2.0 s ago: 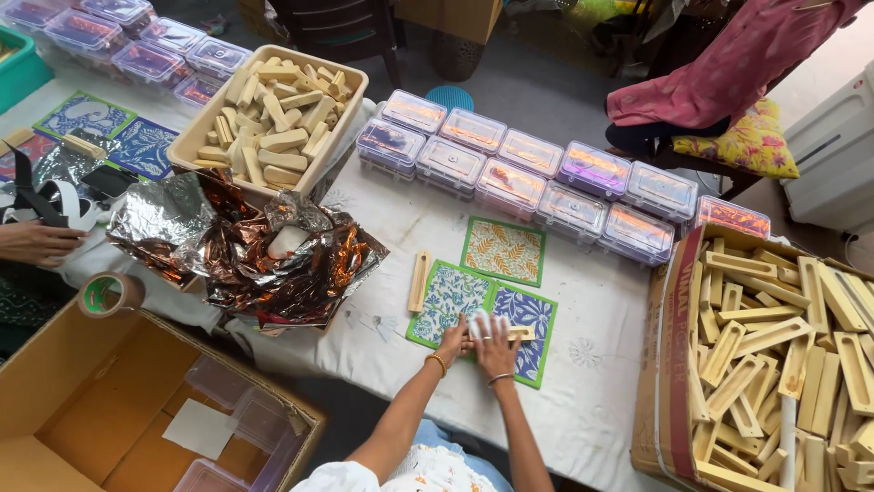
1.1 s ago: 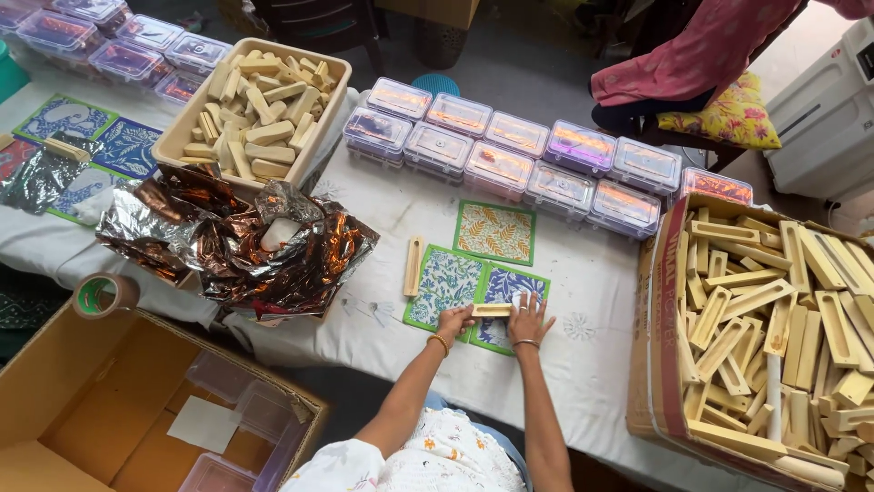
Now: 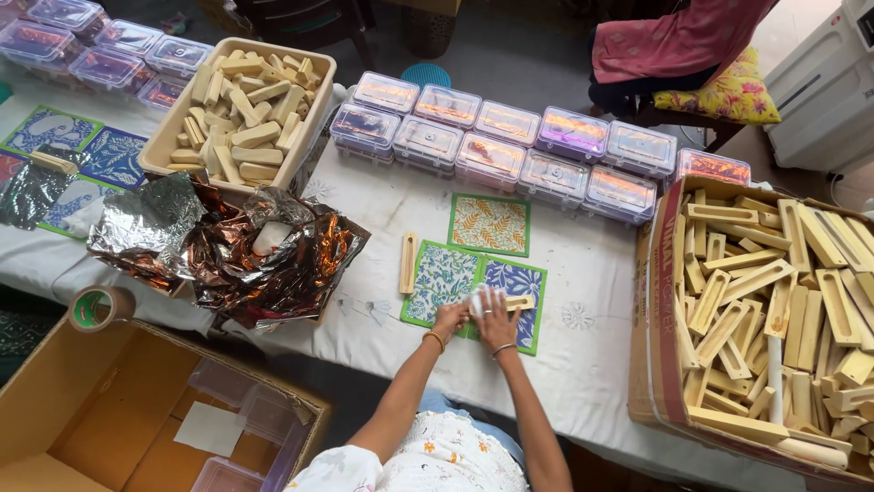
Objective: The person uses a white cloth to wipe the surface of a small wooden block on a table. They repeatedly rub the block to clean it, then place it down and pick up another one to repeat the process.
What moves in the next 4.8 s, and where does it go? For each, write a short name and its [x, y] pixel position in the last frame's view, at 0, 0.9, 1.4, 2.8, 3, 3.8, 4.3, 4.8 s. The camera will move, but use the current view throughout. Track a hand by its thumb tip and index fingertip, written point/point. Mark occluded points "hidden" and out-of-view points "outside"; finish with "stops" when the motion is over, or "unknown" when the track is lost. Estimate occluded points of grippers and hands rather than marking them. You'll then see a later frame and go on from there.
white cloth: [482, 299] [536, 286] [513, 294] [479, 287] [523, 283] [501, 283] [514, 285] [515, 285]
right hand: [476, 313]/[482, 288] [524, 292]/[535, 277] [500, 298]/[498, 287] [481, 289]/[472, 285] [513, 284]/[506, 281] [495, 286]/[496, 288] [513, 287]/[508, 284] [511, 295]/[500, 281]

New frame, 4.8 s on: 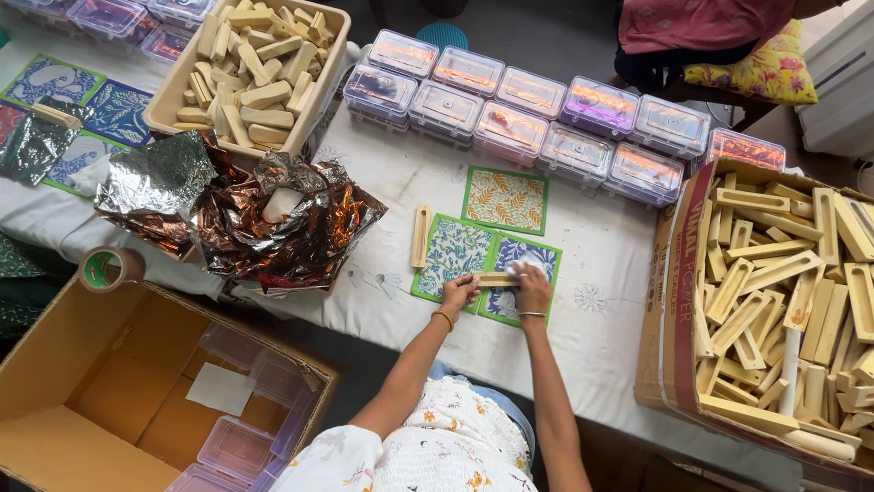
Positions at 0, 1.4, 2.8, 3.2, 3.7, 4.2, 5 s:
white cloth: [527, 269] [487, 283] [543, 273] [491, 276] [538, 268] [494, 280] [491, 280]
right hand: [522, 279]/[511, 264] [490, 288]/[487, 283] [538, 278]/[537, 264] [482, 289]/[482, 268] [526, 276]/[532, 260] [483, 291]/[481, 270] [478, 292]/[479, 270]

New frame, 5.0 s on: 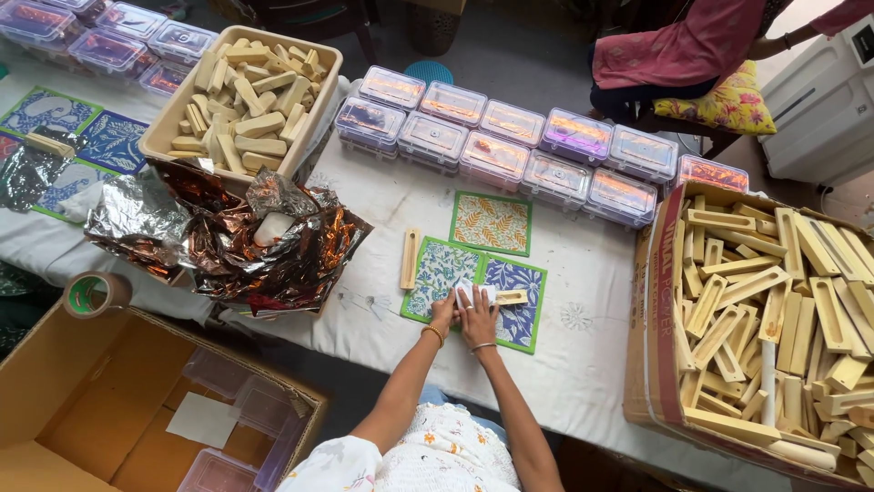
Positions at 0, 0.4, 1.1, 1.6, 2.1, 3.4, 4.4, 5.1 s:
grooved wooden block: [493, 298] [492, 296] [498, 311] [510, 276] [517, 309] [516, 309] [514, 290] [506, 307]
white cloth: [475, 295] [518, 288] [528, 295] [502, 290] [550, 287] [555, 297] [507, 299] [526, 299]
left hand: [456, 281]/[462, 298] [465, 291]/[468, 297] [483, 315]/[477, 311] [496, 286]/[502, 298] [501, 315]/[489, 334] [498, 307]/[489, 320] [499, 299]/[492, 315] [492, 309]/[493, 328]
right hand: [463, 307]/[463, 286] [505, 297]/[511, 279] [518, 303]/[522, 287] [521, 281]/[503, 282] [571, 277]/[553, 272] [572, 278]/[550, 289] [516, 273]/[509, 278] [538, 273]/[532, 279]

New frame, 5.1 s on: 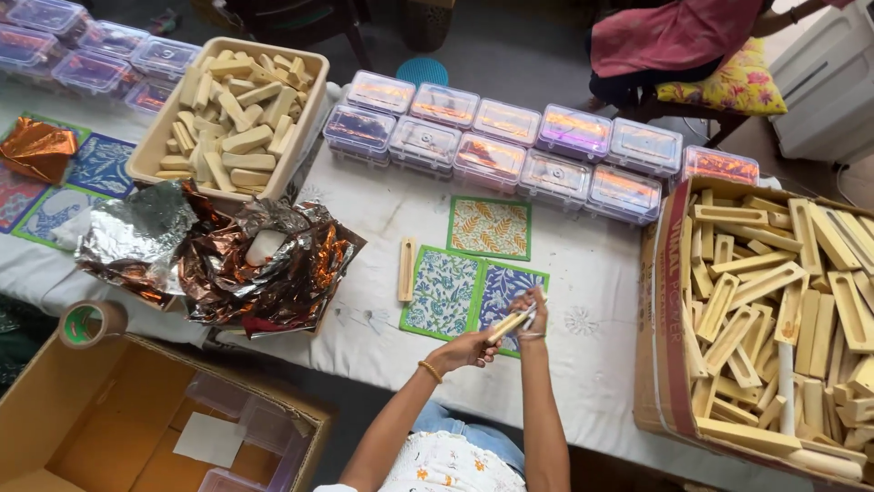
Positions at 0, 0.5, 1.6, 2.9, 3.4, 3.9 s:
grooved wooden block: [508, 325] [507, 295] [498, 323] [507, 305] [514, 300] [507, 302]
white cloth: [529, 314] [489, 315] [527, 300] [502, 316] [503, 316] [496, 325]
right hand: [539, 287]/[533, 293] [479, 303]/[487, 299] [518, 288]/[515, 289] [505, 294]/[497, 300] [502, 292]/[503, 295] [494, 299]/[491, 304]

